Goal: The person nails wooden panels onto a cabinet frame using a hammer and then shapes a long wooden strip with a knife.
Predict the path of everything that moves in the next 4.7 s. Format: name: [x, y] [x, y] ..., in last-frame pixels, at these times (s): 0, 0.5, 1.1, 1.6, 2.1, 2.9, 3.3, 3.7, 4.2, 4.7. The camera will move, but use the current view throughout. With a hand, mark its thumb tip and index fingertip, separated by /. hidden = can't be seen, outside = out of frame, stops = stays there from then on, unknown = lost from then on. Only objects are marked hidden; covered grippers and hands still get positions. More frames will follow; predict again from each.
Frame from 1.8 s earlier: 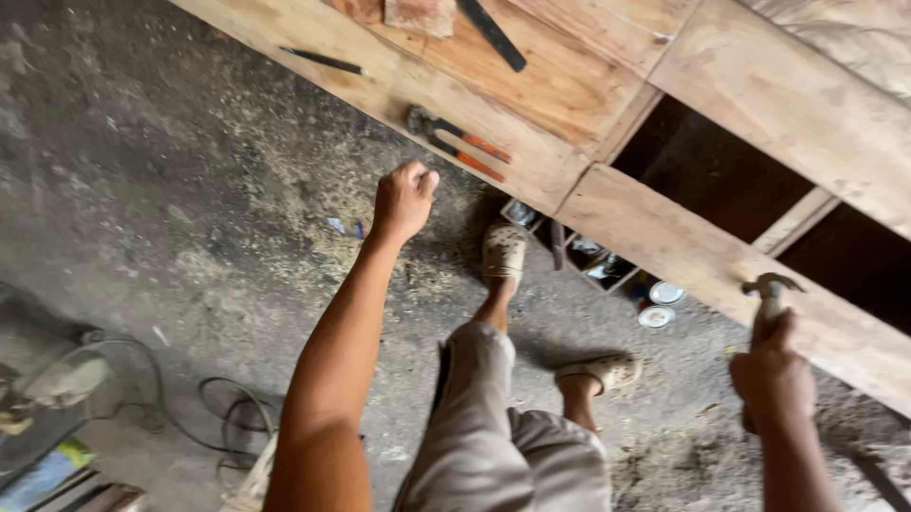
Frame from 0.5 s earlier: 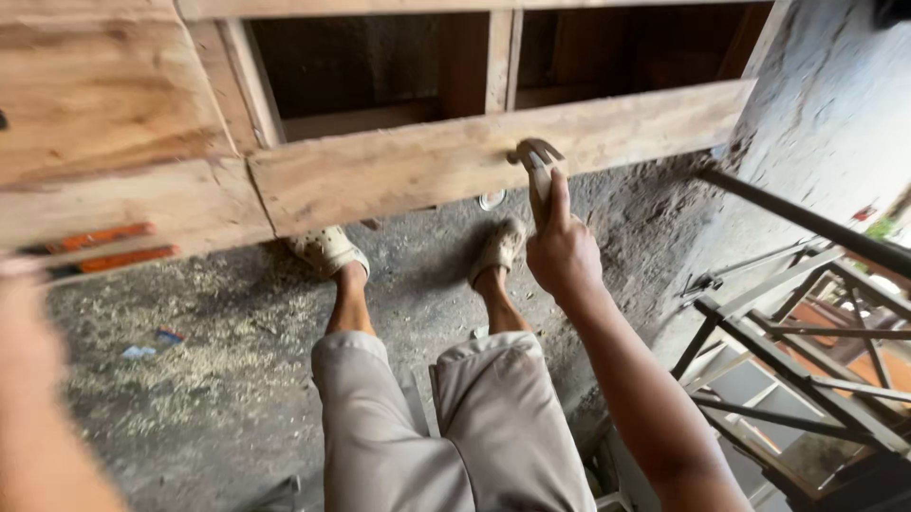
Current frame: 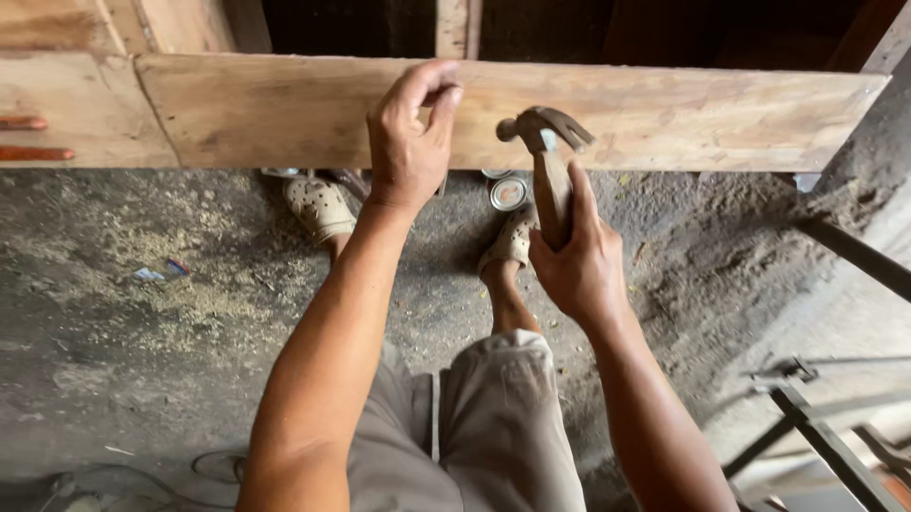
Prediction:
claw hammer with wooden handle: [551, 178] [631, 183] [565, 121] [520, 108] [534, 111] [518, 97] [585, 96] [556, 83] [541, 104] [504, 80]
left hand: [436, 81]/[436, 73] [429, 73]/[431, 68] [432, 71]/[431, 66] [440, 72]/[430, 63] [441, 76]/[426, 53] [475, 122]/[388, 80] [475, 126]/[393, 84] [475, 124]/[394, 83] [475, 110]/[388, 60] [470, 102]/[393, 59]
right hand: [536, 235]/[583, 162] [615, 233]/[648, 175] [553, 194]/[587, 114] [546, 157]/[559, 89] [550, 170]/[551, 94] [581, 170]/[570, 94] [563, 158]/[576, 86] [563, 164]/[552, 85] [574, 139]/[572, 52] [562, 151]/[559, 80]

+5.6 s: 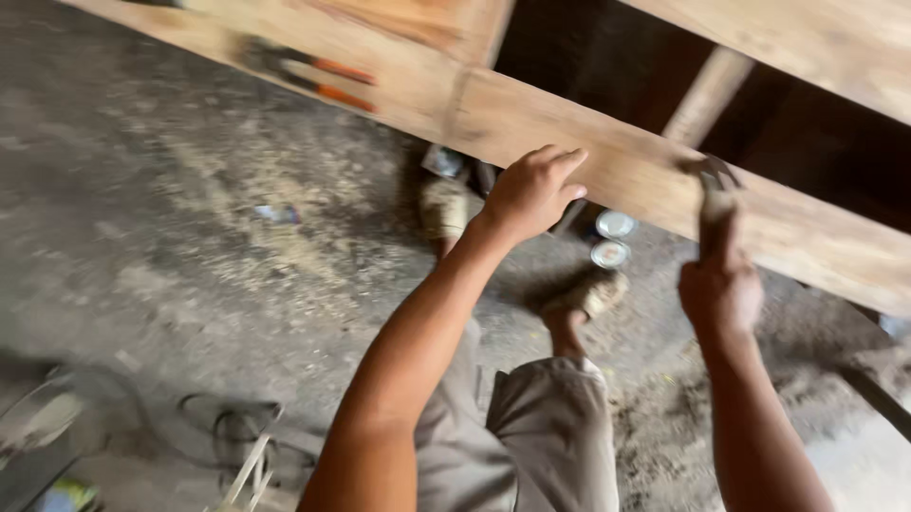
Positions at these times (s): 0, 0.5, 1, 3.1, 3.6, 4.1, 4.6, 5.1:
claw hammer with wooden handle: [716, 210] [710, 273] [687, 258] [831, 292] [786, 281] [743, 230] [815, 270] [728, 231]
right hand: [702, 271]/[741, 210] [667, 315]/[741, 279] [640, 293]/[717, 262] [792, 325]/[874, 284] [765, 327]/[835, 285] [738, 285]/[796, 227] [778, 294]/[860, 253] [744, 287]/[793, 229]

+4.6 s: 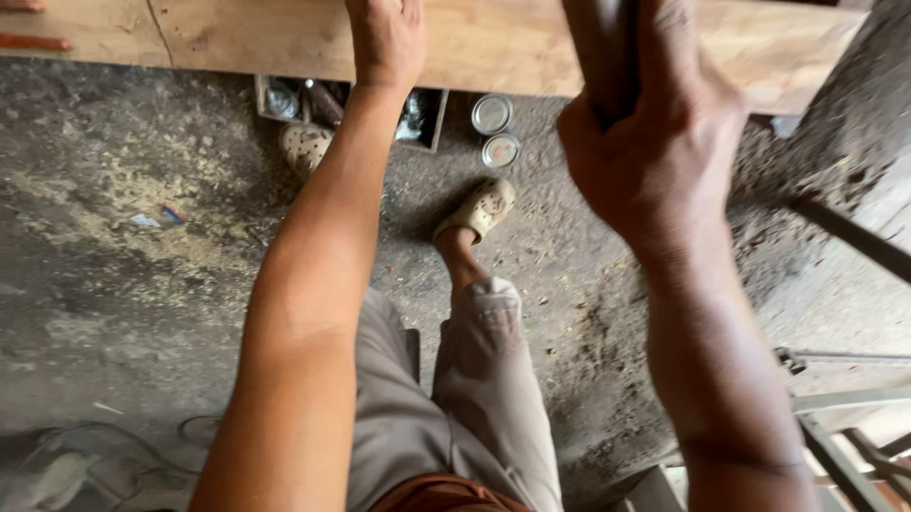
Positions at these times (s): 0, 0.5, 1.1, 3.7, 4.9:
claw hammer with wooden handle: [604, 50] [484, 44] [594, 138] [570, 111] [539, 35]
left hand: outside/[405, 2] [419, 9]/[420, 15] [340, 96]/[335, 92] outside/[424, 12] [405, 29]/outside
right hand: [596, 109]/outside [558, 118]/outside [601, 219]/[620, 133] [537, 179]/[593, 111] [535, 104]/[556, 0]

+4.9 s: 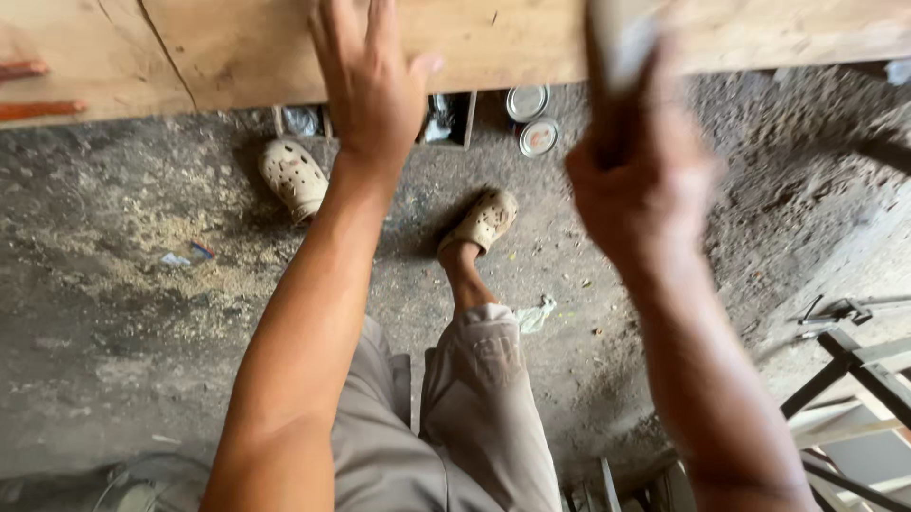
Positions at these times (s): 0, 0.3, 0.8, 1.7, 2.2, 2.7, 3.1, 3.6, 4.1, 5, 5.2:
claw hammer with wooden handle: [619, 57] [630, 51] [561, 63] [530, 55] [606, 93] [545, 105] [630, 95] [690, 95] [596, 83] [455, 238] [325, 230]
dark metal nail punch: hidden hidden hidden hidden outside [160, 59] [449, 22] [466, 28] [481, 33] [124, 165] outside
left hand: [447, 47]/outside [430, 69]/outside [409, 28]/outside [433, 19]/outside outside unknown
right hand: [610, 126]/[646, 22] [619, 120]/[663, 19] [595, 133]/[602, 21] [574, 137]/[589, 47] [599, 185]/[639, 99] [540, 197]/[587, 121] [631, 185]/[660, 127] [686, 155]/[726, 71] [705, 135]/outside [494, 281]/[513, 223] [393, 271]/[399, 206]

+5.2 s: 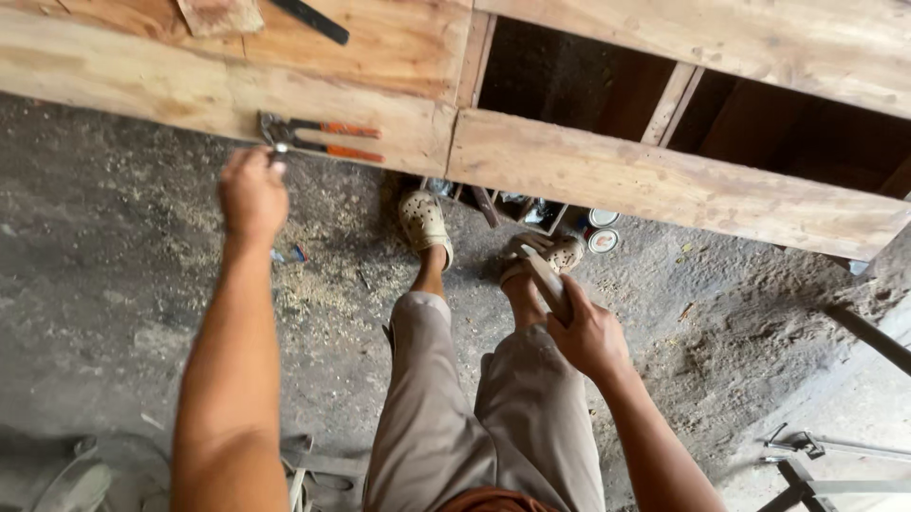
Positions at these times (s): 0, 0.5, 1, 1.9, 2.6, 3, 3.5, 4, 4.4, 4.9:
claw hammer with wooden handle: [545, 282] [467, 69] outside outside outside outside hidden hidden hidden hidden
dark metal nail punch: [273, 154] [220, 90] [190, 88] stops
long wooden plank with orange streaks: hidden outside outside outside outside [863, 161] outside [826, 175] [781, 174] [744, 147]
left hand: [284, 164]/[282, 156] [222, 130]/[208, 101] [330, 153]/[329, 135] [592, 204]/[573, 162] [712, 125]/[679, 107] [725, 162]/[704, 163] [733, 142]/[717, 92] [649, 175]/[640, 168] [598, 177]/[589, 176] [586, 158]/[582, 160]
right hand: [553, 318]/[568, 275] [468, 146]/[492, 113] outside [881, 130]/outside [845, 287]/[856, 272] [832, 319]/[835, 297] [858, 316]/[816, 320] [859, 299]/[841, 293] [856, 254]/[845, 259] [839, 216]/[838, 215]

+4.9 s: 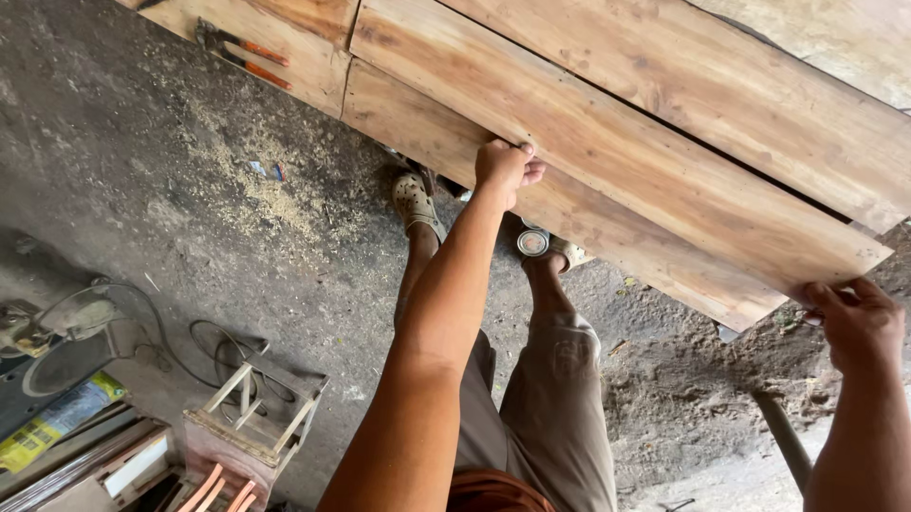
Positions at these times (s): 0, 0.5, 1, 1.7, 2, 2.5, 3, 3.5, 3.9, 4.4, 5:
long wooden plank with orange streaks: [612, 149] [605, 137] [577, 117] [552, 122] [566, 122] [551, 106] [612, 139] [625, 137] [557, 106] [571, 116] [610, 144]
wide wooden plank with knots: [683, 74] [683, 74] [683, 74] [683, 74] [683, 74] [683, 74] [683, 74] [683, 74] [641, 30] [678, 36] outside
left hand: [531, 148]/[529, 151] [510, 134]/[472, 78] [500, 135]/[460, 74] [503, 134]/[465, 71] [503, 132]/[466, 67] [501, 123]/[476, 74] [503, 110]/[492, 60] [504, 105]/[501, 69] [492, 133]/[476, 71] [498, 135]/[480, 71] [496, 132]/[478, 90]
right hand: [816, 291]/[820, 291] [801, 262]/[815, 269] [775, 260]/[796, 265] [855, 203]/[861, 220] [887, 204]/[897, 205] [840, 241]/[856, 244] [802, 251]/[809, 256] [855, 246]/[863, 256] [890, 185]/[908, 198] outside [910, 309]/outside

